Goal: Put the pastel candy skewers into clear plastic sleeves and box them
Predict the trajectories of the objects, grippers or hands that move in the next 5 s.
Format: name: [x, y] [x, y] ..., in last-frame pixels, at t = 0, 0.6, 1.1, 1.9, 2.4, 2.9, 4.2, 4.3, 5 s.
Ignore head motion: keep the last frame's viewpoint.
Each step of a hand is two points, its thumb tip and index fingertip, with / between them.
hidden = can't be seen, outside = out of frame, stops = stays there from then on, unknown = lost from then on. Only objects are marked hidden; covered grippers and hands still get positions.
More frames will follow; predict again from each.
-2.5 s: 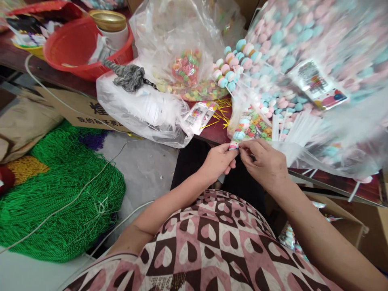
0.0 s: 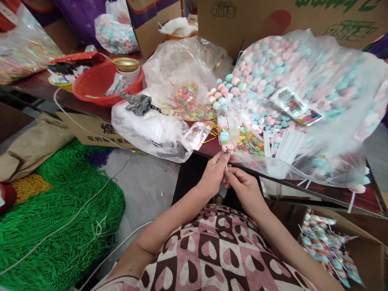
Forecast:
pastel candy skewer in printed sleeve: [224, 135] [230, 138] [241, 139] [229, 137] [224, 133] [221, 131] [213, 147] [218, 141] [217, 137]
left hand: [230, 151]/[234, 155] [228, 158]/[230, 160] [242, 171]/[236, 163] [231, 159]/[231, 156] [225, 154]/[225, 152] [230, 148]/[227, 147] [236, 155]/[240, 161] [231, 151]/[238, 151] [233, 146]/[239, 142]
right hand: [225, 172]/[220, 172] [235, 180]/[230, 180] [246, 177]/[241, 172] [245, 168]/[236, 166] [238, 165]/[231, 156] [234, 163]/[227, 160] [239, 159]/[231, 165] [239, 161]/[230, 167] [231, 164]/[227, 173]

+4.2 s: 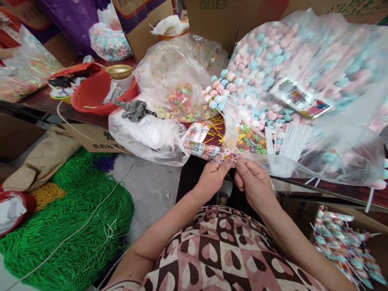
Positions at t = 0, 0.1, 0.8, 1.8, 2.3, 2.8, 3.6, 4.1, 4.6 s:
pastel candy skewer in printed sleeve: [209, 150] [213, 144] [212, 139] [208, 152] [208, 153] [211, 156] [213, 145] [219, 137] [235, 144]
left hand: [233, 157]/[239, 163] [226, 155]/[235, 153] [229, 149]/[235, 143] [227, 152]/[235, 143] [225, 150]/[235, 149] unknown
right hand: [237, 162]/[230, 168] [237, 164]/[229, 170] [230, 167]/[226, 176] [226, 163]/[228, 167] [231, 163]/[233, 167] [234, 159]/[235, 172] [230, 175]/[224, 174] [228, 173]/[227, 178] [255, 156]/[246, 144]

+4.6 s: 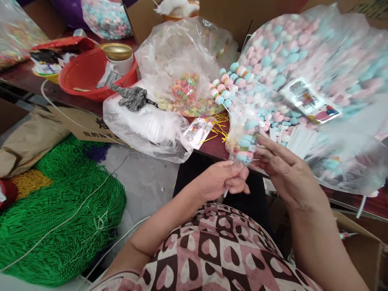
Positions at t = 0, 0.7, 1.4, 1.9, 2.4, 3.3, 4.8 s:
pastel candy skewer in printed sleeve: [246, 145] [244, 141] [182, 127] [203, 133] [216, 140] [247, 156] [229, 142]
yellow twist tie: hidden hidden hidden [210, 146] [218, 151] [235, 166] [228, 152]
left hand: [247, 163]/[244, 177] [238, 161]/[237, 170] [186, 136]/[189, 145] [208, 145]/[207, 152] unknown
right hand: [268, 160]/[256, 146] [235, 148]/[236, 142] [211, 139]/[210, 140] [213, 145]/[214, 147] [226, 154]/[221, 153] [235, 167]/[228, 161] [241, 148]/[236, 150]

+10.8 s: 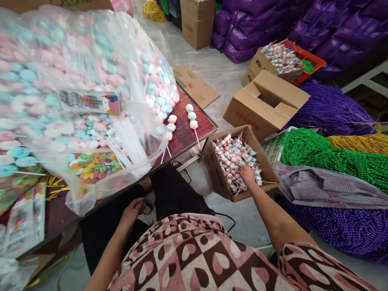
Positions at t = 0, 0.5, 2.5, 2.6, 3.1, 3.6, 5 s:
clear printed plastic sleeve: hidden hidden outside [5, 248] [34, 228] outside [82, 231]
left hand: [144, 201]/[144, 198] [144, 200]/[145, 198] outside/[38, 232] outside/[12, 230] [12, 227]/[29, 222] [47, 250]/[63, 228] [82, 225]/[97, 228]
right hand: [237, 168]/[239, 165] [250, 151]/[253, 148] [187, 182]/[188, 174] [178, 191]/[180, 180] [153, 215]/[154, 204] outside/[34, 240] [104, 209]/[117, 209]

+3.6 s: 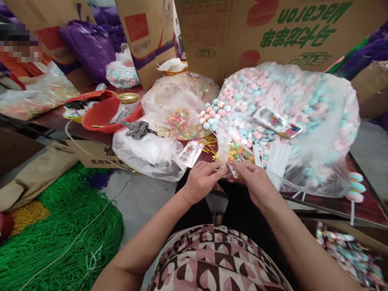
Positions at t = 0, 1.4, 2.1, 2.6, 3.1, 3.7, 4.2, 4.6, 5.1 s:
clear printed plastic sleeve: [229, 168] [259, 187] [251, 167] [246, 172] [252, 177] [250, 174] [251, 179] [251, 179] [253, 185]
pastel candy skewer: [355, 188] [355, 188] [354, 184] outside [292, 167] [281, 153] [270, 155] [269, 155] [255, 157]
left hand: [221, 174]/[228, 170] [249, 181]/[242, 188] [240, 163]/[233, 174] [229, 162]/[229, 175] [233, 169]/[233, 182] [232, 170]/[232, 179] [233, 175]/[234, 183] [235, 177]/[235, 182] [238, 182]/[240, 185]
right hand: [232, 160]/[227, 166] [265, 185]/[261, 190] [354, 197]/[353, 199] outside [311, 191]/[305, 188] [294, 181]/[289, 183] [286, 182]/[280, 182] [286, 183]/[281, 183] [274, 183]/[269, 184]

